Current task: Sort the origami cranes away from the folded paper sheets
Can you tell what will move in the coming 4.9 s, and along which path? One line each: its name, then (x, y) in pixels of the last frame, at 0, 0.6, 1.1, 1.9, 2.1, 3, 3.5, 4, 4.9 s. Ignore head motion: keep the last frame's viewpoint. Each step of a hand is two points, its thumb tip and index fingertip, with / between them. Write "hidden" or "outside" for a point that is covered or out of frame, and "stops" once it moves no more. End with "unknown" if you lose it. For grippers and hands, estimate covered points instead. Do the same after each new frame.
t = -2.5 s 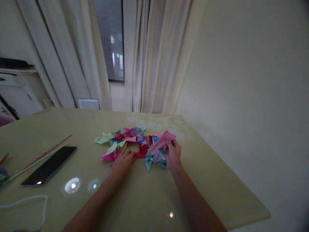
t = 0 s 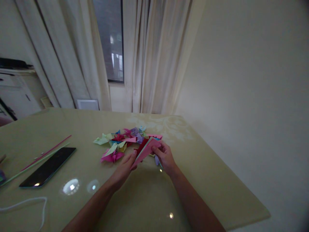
pink and green folded paper sheets: (149, 149) (146, 150) (147, 153) (148, 158) (148, 157) (145, 161) (144, 158) (187, 172) (192, 192)
purple folded paper sheet: (157, 161) (157, 161) (157, 161) (157, 161) (157, 161) (157, 161) (157, 161) (157, 161) (149, 156)
right hand: (152, 147)/(153, 145) (147, 150)/(154, 143) (154, 145)/(156, 147) (154, 148)/(157, 149) (152, 150)/(154, 150) (149, 151)/(152, 151) (147, 152)/(148, 153) (192, 165)/(193, 165) (190, 174)/(189, 169)

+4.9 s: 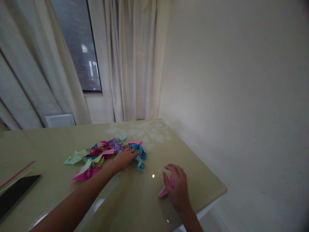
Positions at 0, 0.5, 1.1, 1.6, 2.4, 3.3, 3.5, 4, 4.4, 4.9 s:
pink and green folded paper sheets: (167, 188) (173, 184) (173, 184) (173, 184) (151, 204) (139, 205) stops
purple folded paper sheet: (118, 164) (115, 164) (125, 162) (176, 177) (150, 196) (144, 198) stops
light blue origami crane: (141, 165) (141, 165) (141, 165) (141, 165) (141, 165) (153, 150) (152, 150) hidden hidden hidden
dark blue origami crane: hidden hidden hidden (143, 155) (143, 155) (143, 156) (144, 154) (145, 148) (141, 154) (144, 157)
left hand: (129, 161)/(138, 157) (116, 165)/(119, 161) (126, 174)/(127, 176) (157, 202)/(158, 179) (134, 204)/(143, 203) (141, 161)/(145, 155) (134, 154)/(139, 152) (144, 146)/(147, 141) (130, 143)/(131, 146) (131, 147)/(132, 148)
right hand: (165, 172)/(164, 168) (138, 168)/(133, 163) (129, 160)/(132, 162) (180, 170)/(183, 166) (156, 198)/(153, 194) (152, 151)/(152, 151) (152, 153)/(152, 152) (144, 150)/(145, 148) (144, 154)/(146, 155) (148, 150)/(148, 148)

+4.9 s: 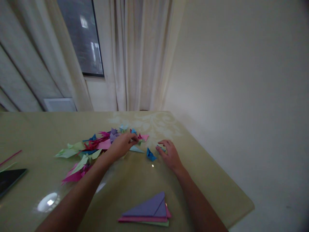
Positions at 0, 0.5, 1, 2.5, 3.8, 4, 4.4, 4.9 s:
light blue folded paper sheet: (137, 150) (137, 150) (137, 150) (143, 150) (163, 187) (161, 191) (159, 197) (157, 203)
dark blue origami crane: (151, 155) (151, 155) (154, 166) (161, 175) stops
light green origami crane: (162, 148) (162, 188) stops
yellow origami crane: (126, 154) (124, 154) (140, 168) (152, 181) stops
left hand: (136, 143)/(137, 144) (120, 156)/(123, 152) (135, 163)/(138, 164) (141, 154)/(140, 154) (150, 178)/(149, 183) (147, 184)/(148, 182) (143, 199)/(146, 199) (149, 169)/(146, 168)
right hand: (156, 147)/(156, 145) (146, 160)/(146, 148) (150, 153)/(148, 152) (155, 146)/(152, 150) (157, 147)/(156, 153) (157, 147)/(156, 152) stops

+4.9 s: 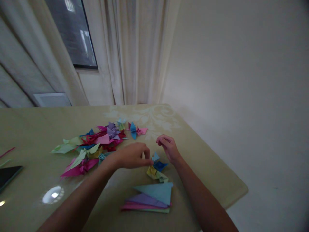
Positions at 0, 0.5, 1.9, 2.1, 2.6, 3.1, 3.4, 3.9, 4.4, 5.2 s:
pink folded paper sheet: (143, 131) (143, 131) (143, 131) (143, 131) (143, 131) (143, 131) (143, 134) (165, 138) (175, 177) (163, 198)
bright blue origami crane: (133, 130) (135, 128) (164, 155) (164, 155) (158, 143) (160, 138) (161, 140) (166, 142) stops
pink origami crane: hidden hidden (158, 137) (163, 135) (165, 134) (157, 167) stops
left hand: (149, 161)/(146, 160) (136, 135)/(139, 134) (160, 140)/(159, 133) (164, 139)/(161, 133) (156, 143)/(158, 143) (138, 135)/(139, 132) (138, 135)/(138, 138) (162, 140)/(159, 146) (164, 173)/(162, 176) (159, 208)/(161, 180)
right hand: (159, 138)/(158, 143) (159, 137)/(158, 140) (159, 138)/(158, 137) (165, 133)/(165, 135) (169, 131)/(167, 135) (164, 139)/(162, 143) (166, 133)/(165, 138) (164, 136)/(164, 137) (171, 132)/(167, 137) (171, 132)/(168, 137)

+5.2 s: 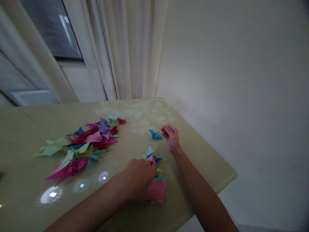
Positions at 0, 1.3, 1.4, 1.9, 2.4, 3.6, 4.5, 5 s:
bright blue origami crane: (155, 135) (158, 132) (158, 132) (158, 132) (157, 132) (163, 129) (154, 131) (155, 133)
red origami crane: hidden hidden hidden (127, 137) (142, 136) (139, 158) stops
light green origami crane: (114, 123) hidden hidden (129, 129) (147, 132) (150, 151) stops
light blue origami crane: (113, 117) (113, 117) (113, 117) (113, 117) (113, 117) (113, 117) (123, 121) (129, 122)
left hand: (154, 199)/(156, 173) (135, 135)/(136, 137) (125, 128)/(127, 128) (127, 132)/(129, 134) (142, 141)/(145, 138) (147, 147)/(149, 148) (118, 124)/(120, 123) (128, 128)/(130, 130)
right hand: (164, 125)/(161, 130) (153, 134)/(154, 128) (153, 133)/(154, 128) (154, 135)/(154, 128) (154, 136)/(154, 128) (159, 132)/(162, 124) (155, 133)/(156, 132) (157, 133)/(155, 131)

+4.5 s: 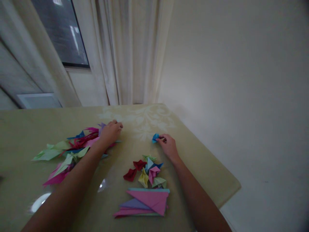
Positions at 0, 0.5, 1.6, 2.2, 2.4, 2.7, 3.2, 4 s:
bright blue origami crane: (156, 138) (156, 139) (164, 137) (165, 133) (168, 130) stops
light blue origami crane: (125, 126) (131, 128) (161, 137) (161, 131) stops
purple origami crane: hidden hidden (152, 140) (157, 140) stops
purple origami crane: hidden hidden hidden (118, 143) (123, 141) (143, 138) (146, 135) (146, 135)
purple origami crane: hidden hidden (108, 127) (108, 127) (108, 127) (114, 128) (123, 130) (151, 129)
magenta origami crane: hidden hidden (100, 124) (100, 124) (100, 124) (100, 124) (100, 124) (118, 132)
left hand: (119, 129)/(121, 128) (130, 133)/(131, 136) (141, 135)/(144, 131) (118, 145)/(120, 138) (125, 144)/(124, 142) (125, 127)/(126, 124) (124, 129)/(126, 130) (122, 135)/(122, 136)
right hand: (157, 139)/(157, 138) (158, 139)/(156, 138) (163, 138)/(161, 135) (152, 142)/(156, 133) (157, 140)/(159, 135) (159, 135)/(161, 132) (153, 138)/(154, 132) (161, 132)/(160, 130)

